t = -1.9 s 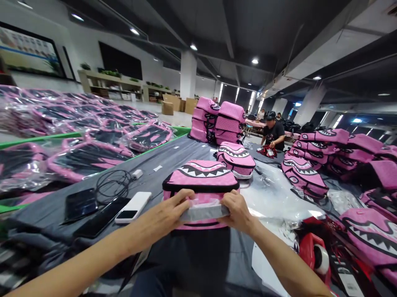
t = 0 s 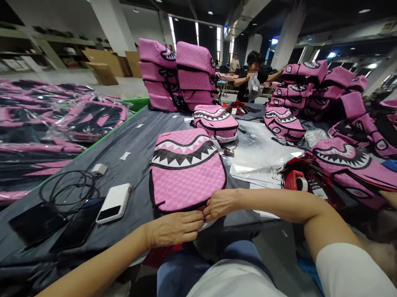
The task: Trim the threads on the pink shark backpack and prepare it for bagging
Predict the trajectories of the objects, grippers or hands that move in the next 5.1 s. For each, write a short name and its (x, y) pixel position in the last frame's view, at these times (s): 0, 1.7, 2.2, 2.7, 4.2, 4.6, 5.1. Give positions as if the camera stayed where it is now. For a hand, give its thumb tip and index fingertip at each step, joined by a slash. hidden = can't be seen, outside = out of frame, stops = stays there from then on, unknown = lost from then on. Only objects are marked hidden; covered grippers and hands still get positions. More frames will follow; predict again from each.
pink shark backpack: (186, 173) (187, 176) (188, 177) (189, 172) (194, 171) stops
translucent plastic handle wrap: (205, 221) (212, 221) (218, 214) (222, 202) (222, 210) (230, 204) (229, 202)
left hand: (195, 230)/(194, 234) (209, 224)/(206, 230) (212, 224)/(210, 230) (215, 217)/(213, 220) (225, 189)/(229, 217) (231, 212)/(229, 211) (228, 212)/(225, 207)
right hand: (210, 214)/(213, 218) (216, 208)/(216, 210) (223, 198)/(225, 205) (215, 216)/(217, 211) (218, 211)/(219, 211) (235, 208)/(231, 192) (248, 201)/(246, 188)

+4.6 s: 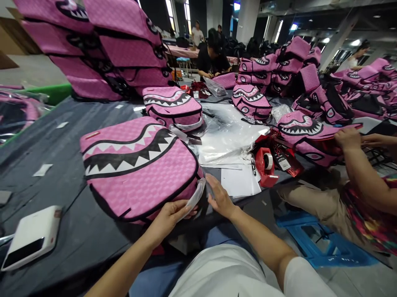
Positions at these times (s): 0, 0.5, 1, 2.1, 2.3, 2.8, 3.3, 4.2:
left hand: (193, 205)/(197, 203) (191, 206)/(193, 200) (189, 209)/(192, 203) (194, 211)/(191, 203) (192, 207)/(192, 203) (191, 206)/(193, 201) (188, 210)/(187, 197) (192, 205)/(194, 206)
right hand: (204, 198)/(196, 184) (218, 187)/(215, 174) (272, 168)/(271, 174) (193, 206)/(196, 211) (192, 208)/(194, 212) (187, 207)/(192, 208) (198, 206)/(193, 204) (206, 191)/(207, 187)

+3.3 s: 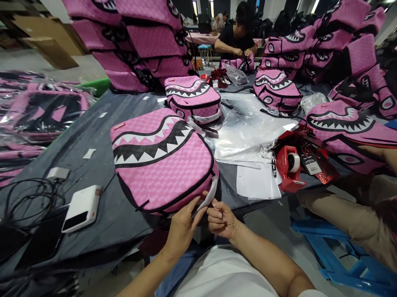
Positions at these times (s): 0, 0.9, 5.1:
pink shark backpack: (164, 163) (168, 164) (146, 180)
left hand: (203, 209)/(203, 195) (207, 204)/(210, 204) unknown
right hand: (213, 206)/(208, 202) (222, 189)/(223, 185) unknown

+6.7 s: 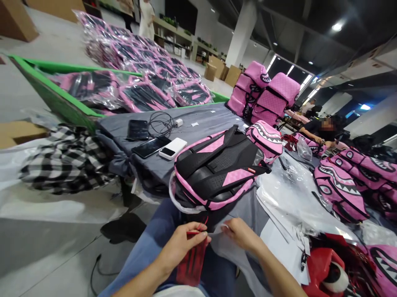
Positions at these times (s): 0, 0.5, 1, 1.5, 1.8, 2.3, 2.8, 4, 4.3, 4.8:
translucent plastic sheet: (233, 252) (216, 225) (220, 236) (233, 238) (234, 236) (238, 234) (236, 229) (214, 229) (213, 231) (213, 235)
red hang tag: (192, 260) (203, 248) (209, 234) hidden hidden hidden hidden hidden hidden hidden
left hand: (208, 232)/(207, 229) (209, 232)/(203, 237) unknown
right hand: (223, 225)/(228, 235) (211, 218)/(212, 218) (217, 211)/(213, 214) (206, 211)/(205, 217) (204, 224)/(203, 224) (211, 211)/(209, 212) (202, 221)/(204, 215) (208, 244)/(215, 226) (287, 281)/(280, 282) outside

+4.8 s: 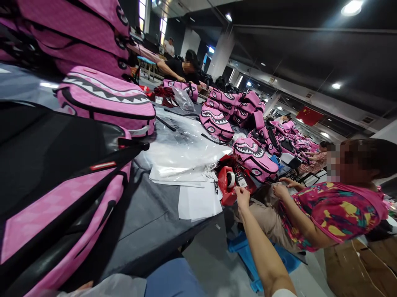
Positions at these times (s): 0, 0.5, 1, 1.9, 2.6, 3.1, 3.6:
pink shark backpack: (56, 194) (56, 194) (56, 194) (56, 194) (56, 194) (56, 194) (74, 222)
translucent plastic sheet: outside outside outside (78, 284) hidden hidden hidden
right hand: (235, 185)/(235, 191) (191, 211)/(193, 220) (56, 286)/(63, 290) (64, 286)/(74, 275) unknown

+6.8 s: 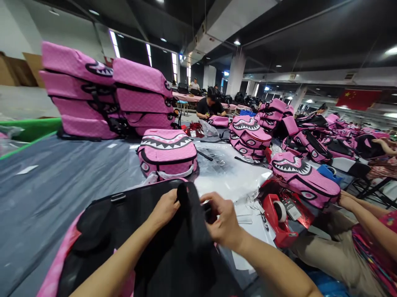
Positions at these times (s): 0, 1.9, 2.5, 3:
pink shark backpack: (136, 247) (149, 278) (150, 268) outside
right hand: (193, 218)/(196, 211) (141, 209)/(154, 183) (155, 220)/(156, 203) (155, 221)/(160, 208)

